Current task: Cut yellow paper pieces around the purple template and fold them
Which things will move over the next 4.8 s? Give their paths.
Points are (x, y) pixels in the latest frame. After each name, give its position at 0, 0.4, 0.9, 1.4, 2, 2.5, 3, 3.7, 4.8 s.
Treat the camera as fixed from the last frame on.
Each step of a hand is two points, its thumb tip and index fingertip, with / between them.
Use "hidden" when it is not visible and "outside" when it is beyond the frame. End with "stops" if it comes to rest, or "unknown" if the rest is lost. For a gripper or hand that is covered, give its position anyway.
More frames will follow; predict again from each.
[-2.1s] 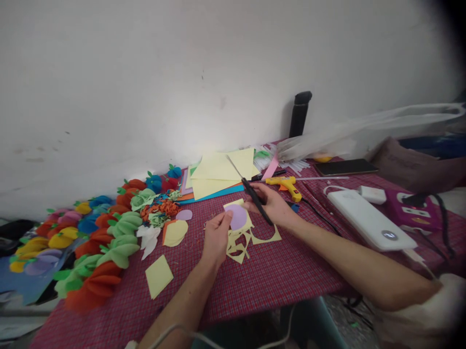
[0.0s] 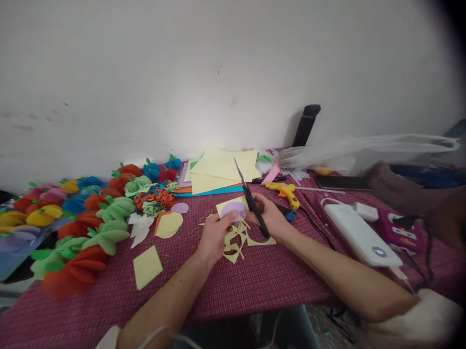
black-handled scissors: (250, 200) (250, 201) (249, 202) (251, 200) (250, 198) (236, 219) (236, 218) (236, 218) (241, 215)
purple paper template: (233, 211) (234, 213) (232, 217) (232, 217) (217, 208) (205, 205) stops
yellow paper piece: (230, 207) (231, 207) (230, 212) (229, 212) (215, 203) (200, 202) stops
left hand: (237, 212)/(237, 211) (237, 214)/(238, 213) (239, 217)/(240, 214) (238, 217)/(238, 214) (223, 206)/(223, 204) (209, 201)/(210, 199) stops
right hand: (241, 217)/(245, 202) (242, 218)/(245, 202) (241, 220)/(243, 205) (243, 218)/(244, 201) (242, 214)/(241, 201) (234, 233)/(227, 220) (234, 231)/(229, 221) (233, 230)/(231, 225) (240, 229)/(238, 226)

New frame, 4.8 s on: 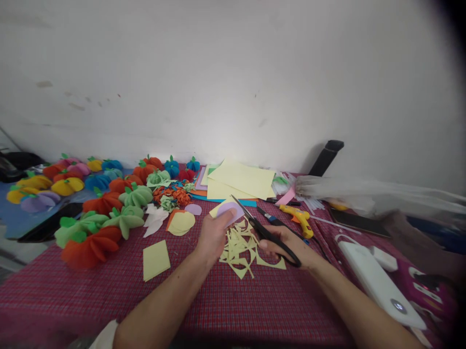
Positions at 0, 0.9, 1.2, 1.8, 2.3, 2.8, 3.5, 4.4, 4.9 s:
black-handled scissors: (261, 230) (264, 230) (263, 231) (272, 231) (273, 231) (272, 231) (283, 235) (286, 238) (297, 224)
purple paper template: (230, 213) (233, 216) (234, 217) (238, 219) (239, 220) (238, 220) (242, 225) (242, 229) (241, 229)
yellow paper piece: (226, 207) (229, 211) (230, 211) (234, 212) (235, 214) (235, 213) (238, 218) stops
left hand: (236, 210)/(235, 208) (240, 215)/(240, 213) (241, 215)/(242, 214) (244, 218)/(244, 217) (246, 219)/(246, 217) (246, 218)/(246, 215) (250, 227)/(250, 220) (250, 230)/(250, 227) (249, 232)/(250, 230)
right hand: (260, 243)/(254, 240) (265, 245)/(255, 235) (265, 244)/(256, 239) (273, 246)/(267, 243) (277, 245)/(269, 243) (275, 244)/(265, 241) (287, 251)/(277, 246) (290, 254)/(279, 250) (297, 241)/(285, 227)

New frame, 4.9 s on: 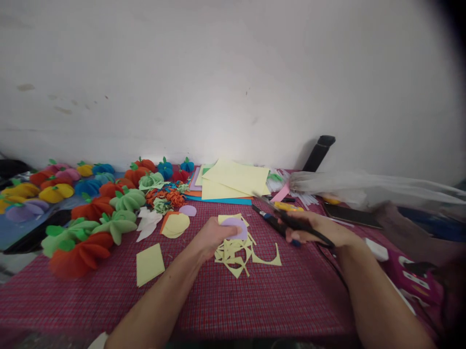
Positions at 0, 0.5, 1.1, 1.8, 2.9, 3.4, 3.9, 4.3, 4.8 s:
black-handled scissors: (290, 221) (259, 220) (259, 220) (267, 213) (270, 257) (259, 250) (253, 242) stops
purple paper template: (234, 229) (246, 243) (251, 245) (248, 233) (220, 219) (225, 222) stops
yellow paper piece: (230, 221) (242, 233) (247, 234) (247, 222) (219, 208) (223, 211) stops
left hand: (242, 231)/(243, 229) (249, 247)/(246, 247) (255, 249)/(254, 247) (253, 226)/(253, 224) (227, 211)/(226, 209) (230, 214)/(231, 215) stops
right hand: (290, 238)/(278, 225) (252, 241)/(252, 218) (254, 239)/(252, 220) (253, 228)/(259, 213) (274, 277)/(258, 257) (259, 267)/(253, 262) (252, 257)/(244, 243) stops

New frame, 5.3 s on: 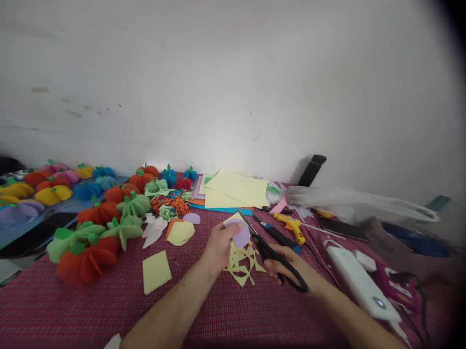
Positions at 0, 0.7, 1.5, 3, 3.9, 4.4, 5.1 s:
black-handled scissors: (265, 249) (276, 253) (286, 260) (284, 263) (284, 262) (284, 263) (292, 264)
purple paper template: (239, 233) (243, 238) (248, 246) (254, 255) (252, 255) (253, 255) (254, 262)
yellow paper piece: (236, 222) (240, 226) (245, 231) hidden hidden hidden hidden
left hand: (245, 226)/(243, 226) (249, 231)/(248, 230) (257, 240)/(256, 241) (263, 251)/(261, 251) (261, 251)/(260, 249) (261, 252)/(260, 250) (261, 262)/(260, 260)
right hand: (264, 263)/(267, 267) (278, 266)/(280, 271) (291, 279)/(283, 275) (291, 284)/(271, 264) (290, 281)/(271, 266) (289, 280)/(272, 266) unknown

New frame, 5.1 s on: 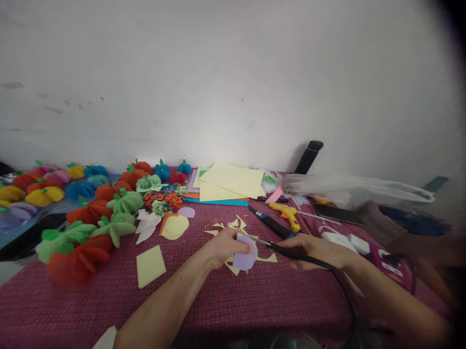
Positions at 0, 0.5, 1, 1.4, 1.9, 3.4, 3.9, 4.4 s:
black-handled scissors: (283, 252) (289, 253) (286, 235) (275, 218) (265, 210) (264, 217) (258, 227) (255, 233)
purple paper template: (245, 252) (245, 256) (245, 252) (240, 234) (238, 227) (245, 229) (230, 223) (229, 222)
left hand: (252, 252)/(252, 250) (253, 256)/(252, 253) (252, 252)/(250, 251) (248, 228)/(246, 229) (243, 222)/(243, 222) (251, 227)/(250, 226) (236, 216)/(233, 217) (234, 215)/(231, 217)

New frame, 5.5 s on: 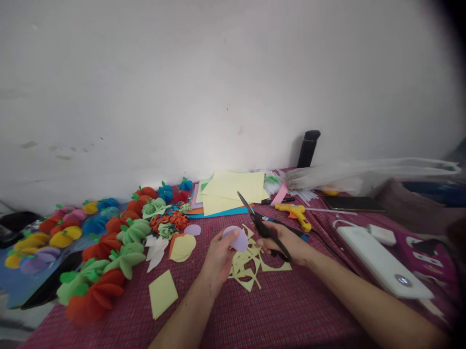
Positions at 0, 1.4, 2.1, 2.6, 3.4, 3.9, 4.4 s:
black-handled scissors: (263, 228) (268, 247) (266, 243) (266, 243) (266, 243) (266, 243) hidden
purple paper template: (235, 238) (244, 241) (233, 239) (245, 246) (200, 316) (166, 292) (205, 228)
yellow paper piece: hidden (249, 234) (259, 216) (259, 223) (188, 239) (182, 249) (182, 249)
left hand: (239, 231)/(237, 230) (246, 234)/(246, 230) (237, 231)/(233, 222) (244, 240)/(248, 234) (198, 305)/(208, 297) (160, 287)/(162, 270) (169, 249)/(175, 240)
right hand: (258, 244)/(254, 234) (270, 242)/(271, 240) (271, 216)/(269, 217) (266, 223)/(265, 223) (193, 240)/(193, 247) (181, 258)/(183, 266) (208, 226)/(209, 227)

